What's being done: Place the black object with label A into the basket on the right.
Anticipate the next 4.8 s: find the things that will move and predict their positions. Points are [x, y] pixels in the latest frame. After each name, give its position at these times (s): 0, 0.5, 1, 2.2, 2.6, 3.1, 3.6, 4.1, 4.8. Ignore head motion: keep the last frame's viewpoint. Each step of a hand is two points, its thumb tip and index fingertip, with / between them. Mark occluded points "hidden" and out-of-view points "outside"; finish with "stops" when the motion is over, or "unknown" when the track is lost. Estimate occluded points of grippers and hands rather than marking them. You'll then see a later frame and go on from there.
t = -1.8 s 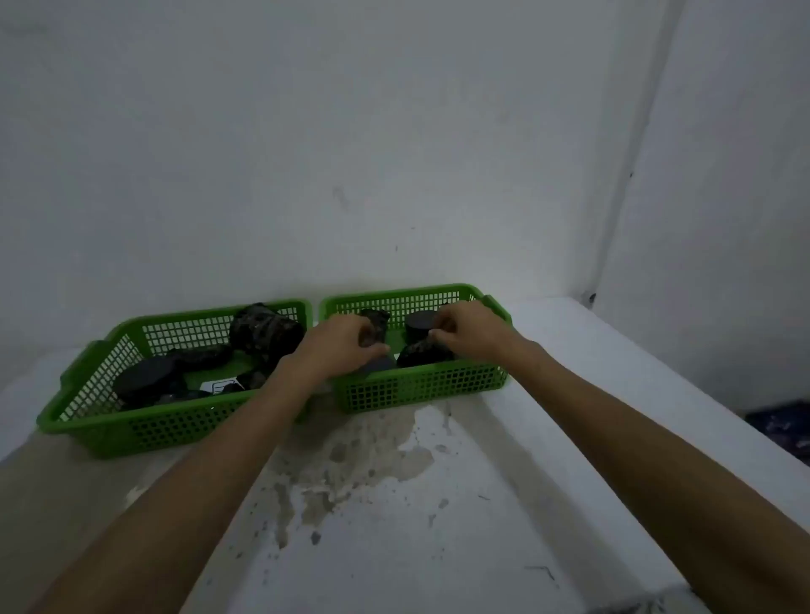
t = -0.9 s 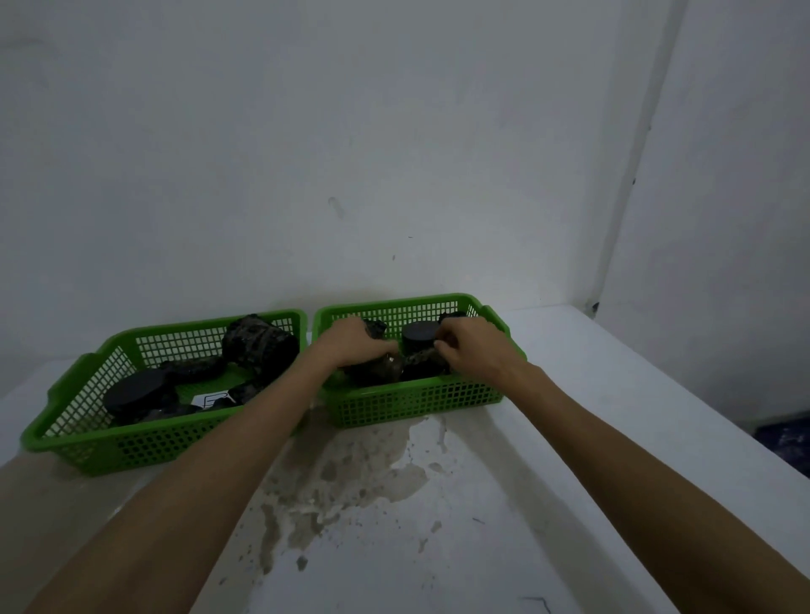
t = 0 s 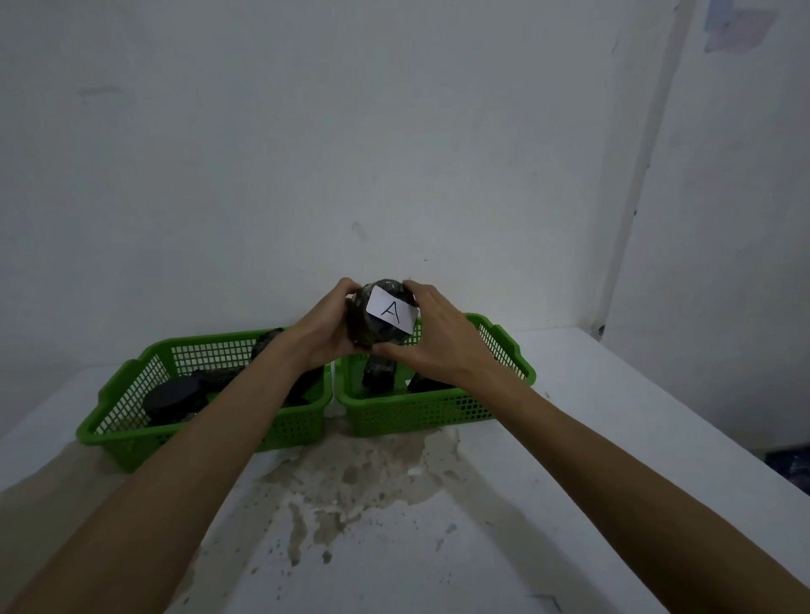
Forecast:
round black package labeled A: [383, 313] [391, 314] [423, 338] [377, 388] stops
oblong black package labeled A: [378, 372] [378, 372] [383, 357] [354, 297] [352, 300] [369, 304] [372, 310] [374, 301] [373, 333]
left hand: [365, 292]/[393, 308] [347, 291]/[366, 311] [390, 364]/[376, 348] [338, 293]/[342, 302] [333, 295]/[344, 301] [345, 296]/[363, 304] [349, 287]/[358, 306] [369, 312]/[366, 311] [347, 331]/[339, 311]
right hand: [375, 343]/[404, 279] [383, 340]/[410, 280] [412, 357]/[430, 321] [381, 400]/[392, 383] [388, 350]/[400, 317] [398, 331]/[395, 270] [400, 318]/[390, 281] [393, 315]/[411, 275] [389, 349]/[386, 319]

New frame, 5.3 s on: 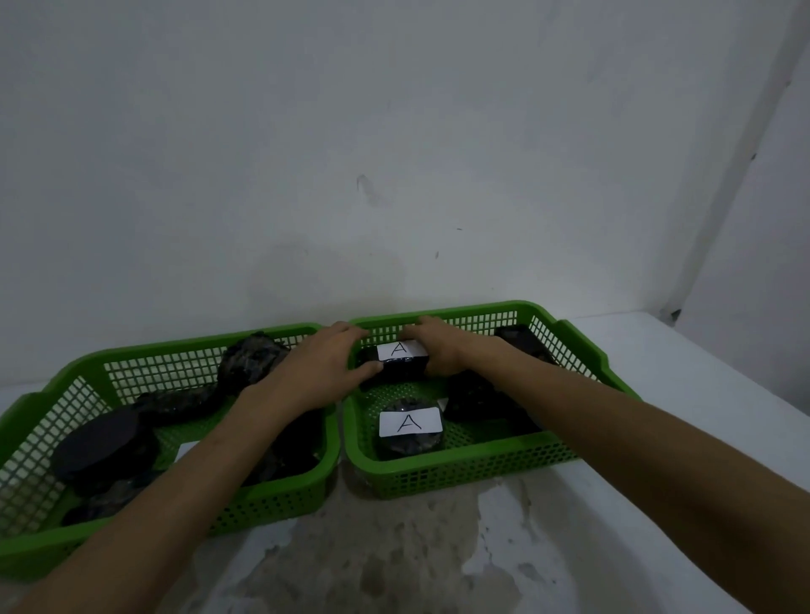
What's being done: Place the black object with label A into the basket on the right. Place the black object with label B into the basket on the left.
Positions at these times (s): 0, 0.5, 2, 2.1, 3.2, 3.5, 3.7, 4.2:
oblong black package labeled A: [396, 358] [421, 372] stops
oblong black package labeled A: [475, 400] [475, 400] [496, 320] [501, 320] [403, 381] [399, 394] stops
left hand: [383, 361]/[370, 326] [457, 394]/[451, 357] [514, 372]/[440, 270] [505, 370]/[450, 253] [357, 368]/[357, 346] [361, 371]/[359, 348] [369, 369]/[366, 342] [484, 389]/[473, 337]
right hand: [420, 372]/[402, 334] [468, 331]/[458, 300] [525, 365]/[529, 299] [530, 363]/[531, 294] [424, 391]/[418, 361] [422, 399]/[409, 367] [426, 390]/[419, 352] [531, 325]/[526, 315]

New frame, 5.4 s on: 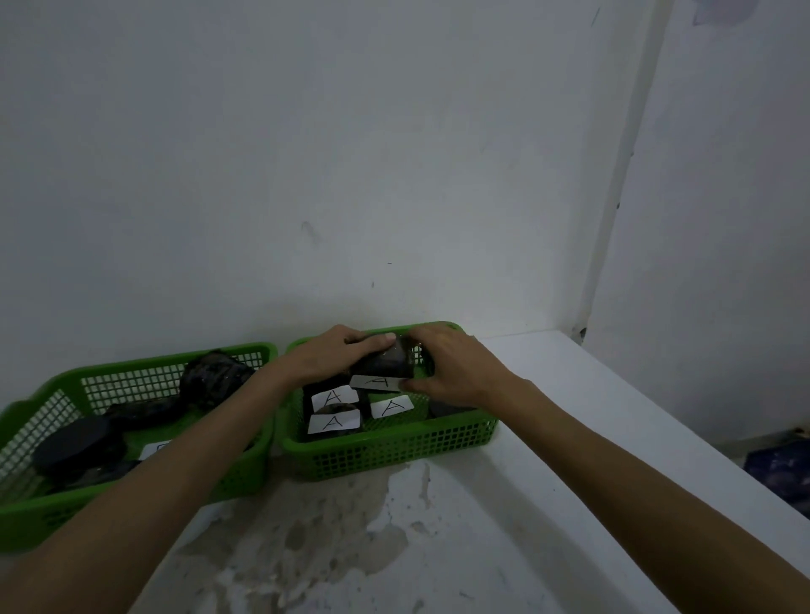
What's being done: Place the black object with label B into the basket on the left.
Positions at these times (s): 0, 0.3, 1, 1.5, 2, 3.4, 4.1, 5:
round black package labeled A: [382, 363] [387, 343] [392, 357] [397, 360] [397, 371] stops
oblong black package labeled A: [445, 366] [445, 366] [445, 366] hidden hidden [437, 339] [416, 329] [420, 308]
left hand: [395, 331]/[384, 365] [384, 363]/[365, 297] [389, 391]/[382, 324] [389, 393]/[379, 331] [381, 403]/[372, 358] [384, 393]/[372, 351] [392, 356]/[386, 286] [385, 343]/[363, 272]
right hand: [399, 381]/[397, 333] [398, 362]/[410, 340] [405, 349]/[413, 336] [398, 388]/[399, 329] [392, 388]/[401, 346] [431, 360]/[448, 343] [428, 312]/[435, 330] [426, 333]/[451, 304]

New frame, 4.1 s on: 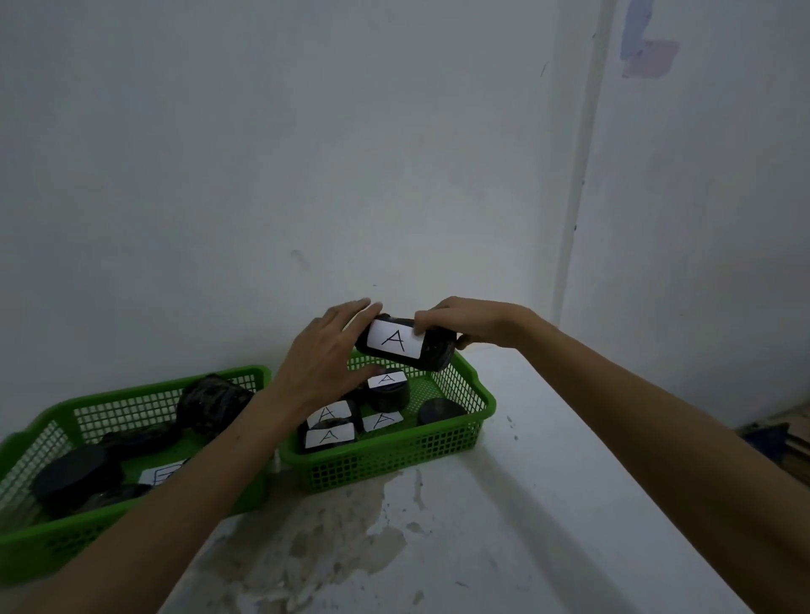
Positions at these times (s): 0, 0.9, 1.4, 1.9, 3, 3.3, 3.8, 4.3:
oblong black package labeled A: [405, 342] [406, 324] [421, 364] [423, 377] [432, 389] stops
round black package labeled A: [440, 411] [440, 411] [440, 411] [440, 411] [424, 374] [404, 363] [391, 359] [391, 343]
left hand: [384, 369]/[376, 305] [377, 356]/[354, 294] [384, 400]/[382, 366] [404, 412]/[414, 377] [416, 404]/[424, 349] [388, 377]/[400, 349] [372, 352]/[377, 335] [373, 352]/[372, 344]
right hand: [414, 327]/[421, 343] [412, 346]/[433, 319] [413, 375]/[434, 364] [429, 365]/[439, 356] [478, 355]/[470, 342] [430, 370]/[406, 321] [407, 353]/[408, 335] [406, 345]/[415, 328]

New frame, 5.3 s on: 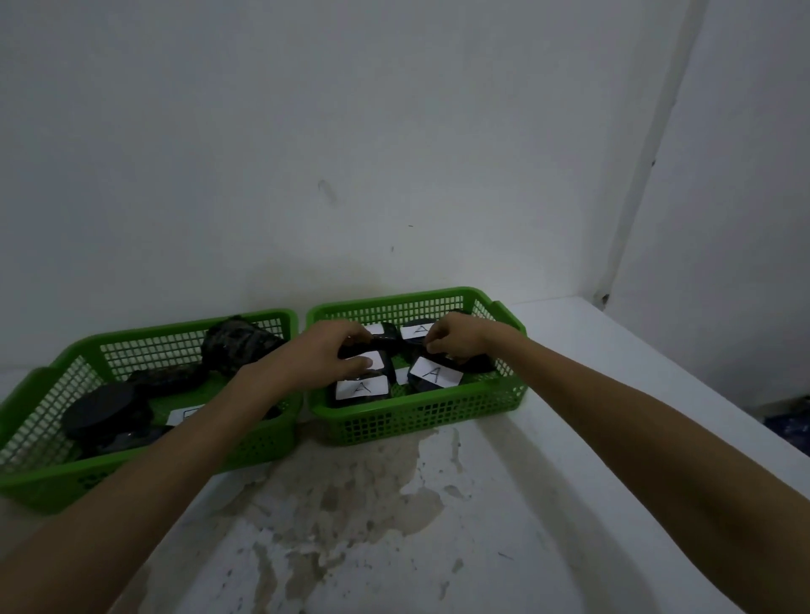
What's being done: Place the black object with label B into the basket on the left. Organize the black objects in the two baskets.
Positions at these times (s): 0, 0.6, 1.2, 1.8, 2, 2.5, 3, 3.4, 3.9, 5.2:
large black cylinder labeled B: [240, 346] [252, 346] [243, 333] [242, 322] [235, 312] [243, 314] [244, 342] [238, 345] [219, 347] hidden
oblong black package labeled B: [167, 379] hidden hidden hidden hidden hidden [171, 378] [177, 377] [182, 377] [160, 315]
left hand: [371, 360]/[369, 339] [272, 368]/[230, 307] [256, 357]/[213, 293] [236, 378]/[210, 269] [223, 384]/[167, 263] [196, 337]/[171, 299] [167, 397]/[152, 356] [170, 398]/[153, 354] [159, 394]/[154, 365] [147, 327]/[161, 322]
right hand: [430, 345]/[430, 349] [290, 330]/[292, 328] [279, 314]/[287, 307] [210, 333]/[241, 296] [216, 341]/[254, 279] [214, 333]/[263, 291] [213, 362]/[269, 333] [203, 348]/[273, 303] [202, 351]/[207, 317] [142, 357]/[190, 314]

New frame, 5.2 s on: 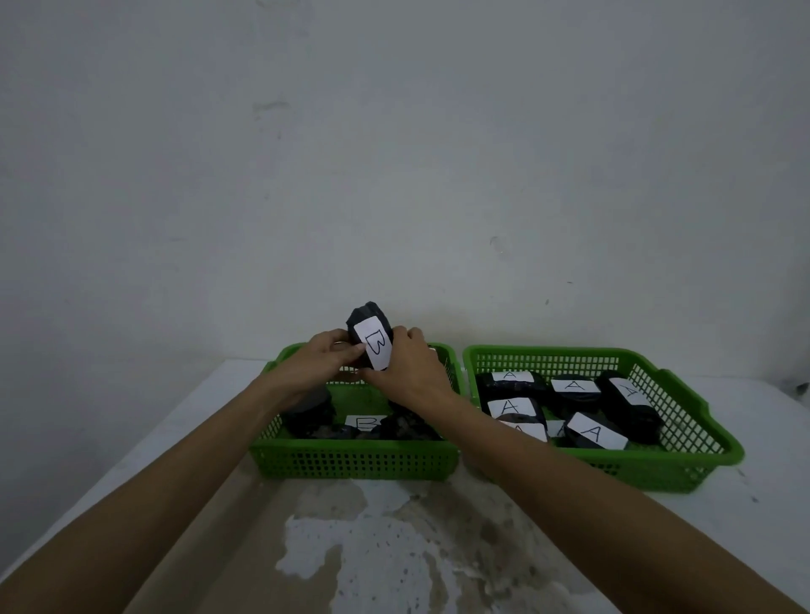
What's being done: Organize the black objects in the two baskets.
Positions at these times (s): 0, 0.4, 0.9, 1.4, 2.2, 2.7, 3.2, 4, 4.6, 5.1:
oblong black package labeled B: [371, 337] [342, 348] [343, 386] [343, 383] [361, 387] stops
round black package labeled B: [308, 408] [303, 402] [299, 402] [307, 402] [320, 370] [334, 359] [356, 371] [309, 393] [305, 396] [314, 388]
left hand: [366, 345]/[370, 342] [311, 410]/[301, 380] [317, 412]/[307, 385] [319, 410]/[305, 387] [336, 345]/[333, 365] [335, 321]/[351, 345] [328, 353]/[329, 355] [286, 399]/[288, 380] [289, 400]/[288, 386] [340, 439]/[341, 413]
right hand: [360, 368]/[391, 339] [352, 373]/[361, 341] [368, 388]/[369, 385] [365, 380]/[363, 367] [410, 381]/[404, 350] [336, 402]/[362, 317] [358, 401]/[370, 332] [319, 418]/[318, 367] [318, 415]/[322, 373] [376, 389]/[378, 358]

